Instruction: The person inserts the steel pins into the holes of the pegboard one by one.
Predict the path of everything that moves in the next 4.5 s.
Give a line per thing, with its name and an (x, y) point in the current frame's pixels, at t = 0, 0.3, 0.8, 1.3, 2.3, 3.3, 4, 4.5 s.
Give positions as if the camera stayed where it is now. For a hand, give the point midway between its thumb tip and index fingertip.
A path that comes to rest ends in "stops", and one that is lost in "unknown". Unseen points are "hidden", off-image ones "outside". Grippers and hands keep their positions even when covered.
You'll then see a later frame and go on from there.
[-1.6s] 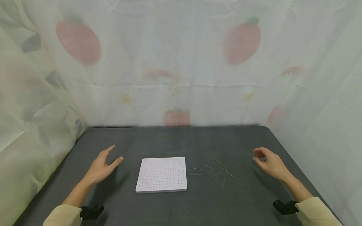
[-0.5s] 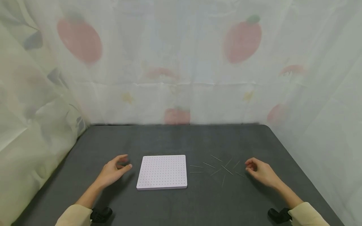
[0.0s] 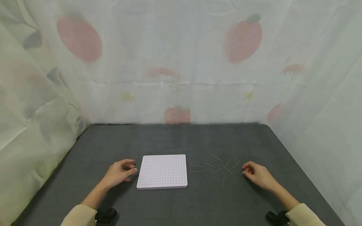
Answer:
thin steel pin: (240, 175) (240, 175) (239, 175) (239, 174) (238, 174) (236, 166) (227, 160) (217, 156)
left hand: (131, 167) (134, 168) (135, 169) (136, 171) stops
right hand: (240, 173) (239, 174) (237, 175) (238, 176) (238, 176) (236, 169) (225, 159) (215, 155)

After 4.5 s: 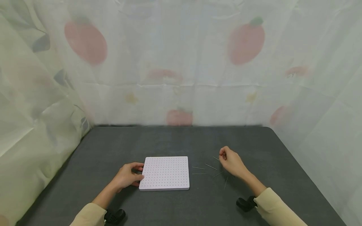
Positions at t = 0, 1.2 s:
thin steel pin: (219, 159) (188, 157)
right hand: (217, 157) (186, 155)

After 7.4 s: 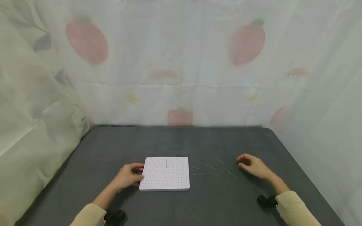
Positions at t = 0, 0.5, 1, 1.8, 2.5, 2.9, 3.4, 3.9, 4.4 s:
thin steel pin: (239, 168) (239, 168) (238, 167) (237, 168) (235, 167) (234, 164) (231, 161) (227, 158) hidden
right hand: (234, 163) (235, 167) (235, 169) (235, 170) (236, 169) (234, 164) (229, 159) (224, 156) unknown

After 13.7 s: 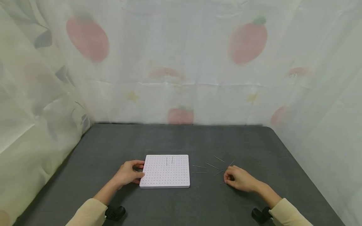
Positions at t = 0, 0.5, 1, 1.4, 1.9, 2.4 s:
thin steel pin: (224, 183) (221, 174) (215, 168) (209, 165) (199, 163) hidden
right hand: (223, 183) (220, 175) (214, 169) (207, 165) (197, 163) unknown

